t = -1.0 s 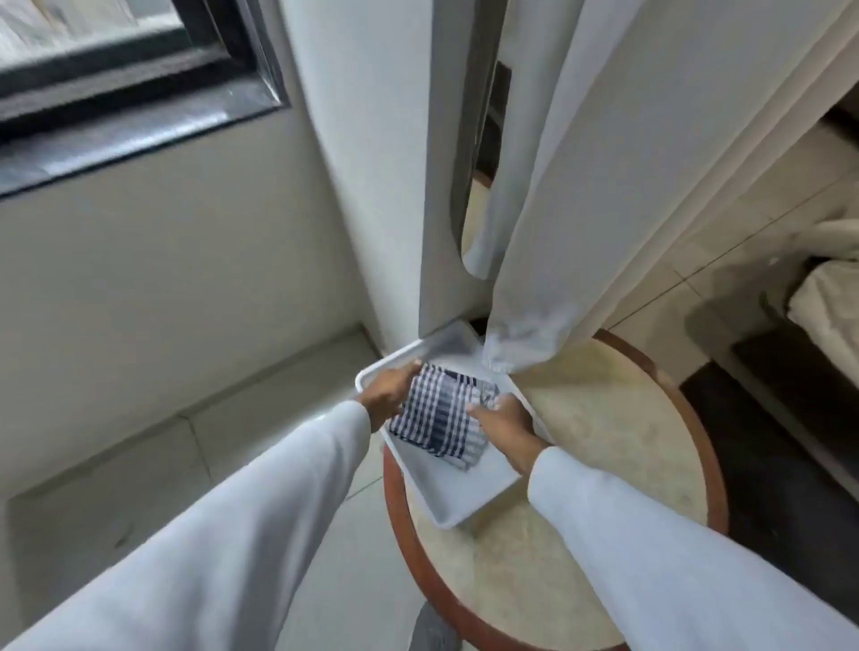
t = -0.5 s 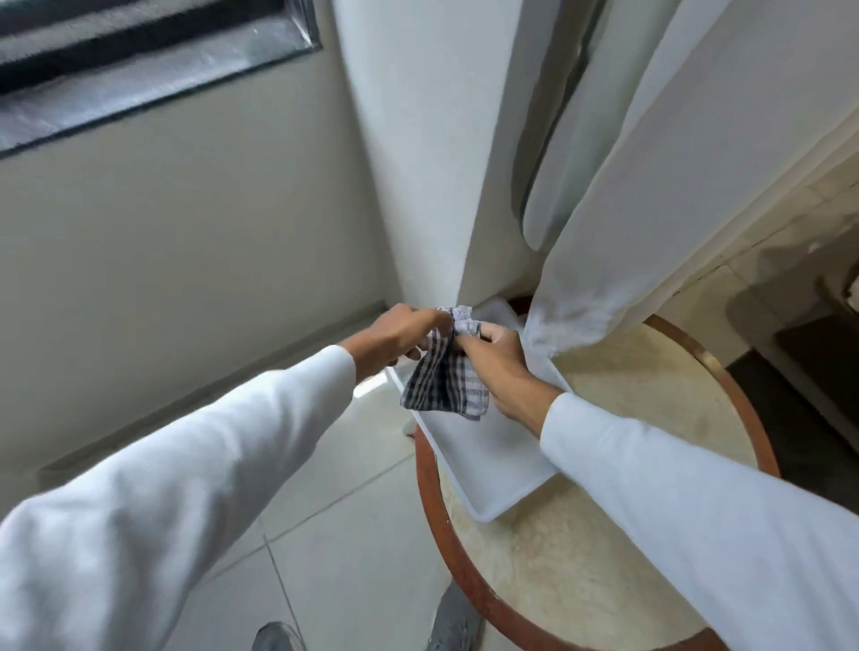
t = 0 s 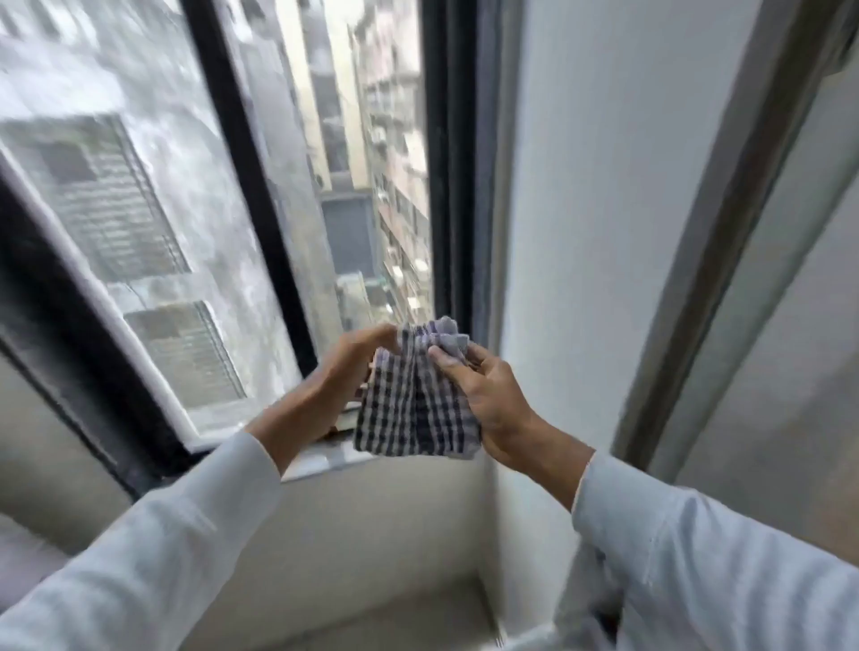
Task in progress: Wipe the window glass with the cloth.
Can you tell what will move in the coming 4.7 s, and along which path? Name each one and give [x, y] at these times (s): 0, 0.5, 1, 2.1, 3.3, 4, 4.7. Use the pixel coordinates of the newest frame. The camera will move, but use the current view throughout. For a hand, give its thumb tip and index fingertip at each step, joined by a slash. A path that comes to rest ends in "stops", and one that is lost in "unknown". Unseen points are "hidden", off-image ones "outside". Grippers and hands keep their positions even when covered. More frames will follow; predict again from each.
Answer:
dark blue and white checkered cloth: [416, 396] [76, 57] outside [69, 26] [311, 52] [349, 84] [327, 129]
left hand: [398, 353]/[416, 366] outside outside outside [218, 61]/outside [234, 106]/outside [234, 99]/outside
right hand: [433, 356]/[424, 353] [62, 1]/outside [92, 23]/outside [72, 60]/[13, 2] [318, 87]/[307, 31] [341, 108]/[326, 55] [336, 142]/[304, 107]

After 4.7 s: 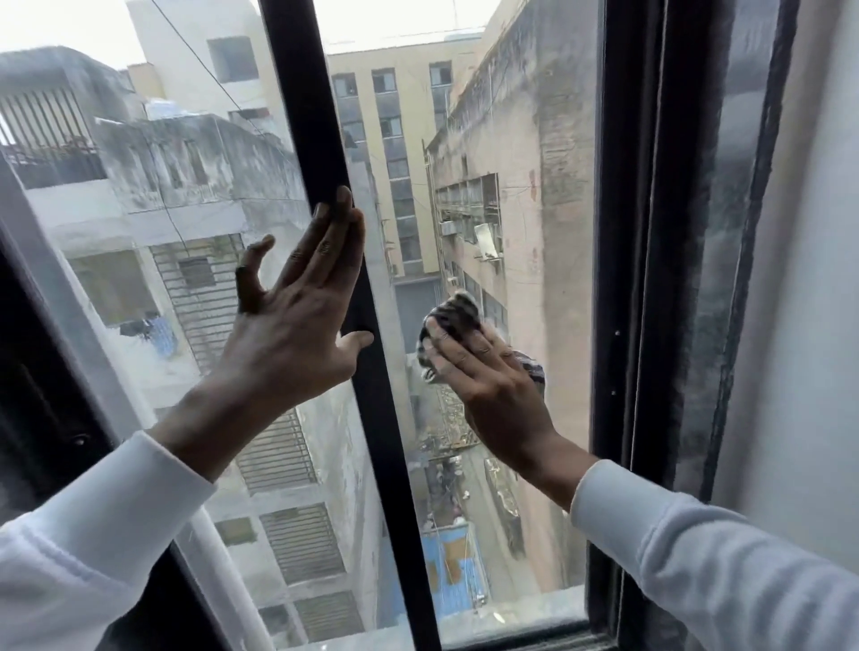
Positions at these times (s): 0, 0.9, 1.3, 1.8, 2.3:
dark blue and white checkered cloth: [470, 342] [552, 294] [530, 256] [473, 423] outside
left hand: [362, 328]/[346, 201] [362, 335]/[342, 202] [364, 330]/[346, 203] [438, 379]/[466, 421] outside
right hand: [480, 357]/[441, 318] [513, 311]/[541, 272] [505, 284]/[511, 239] [496, 337]/[425, 369] outside

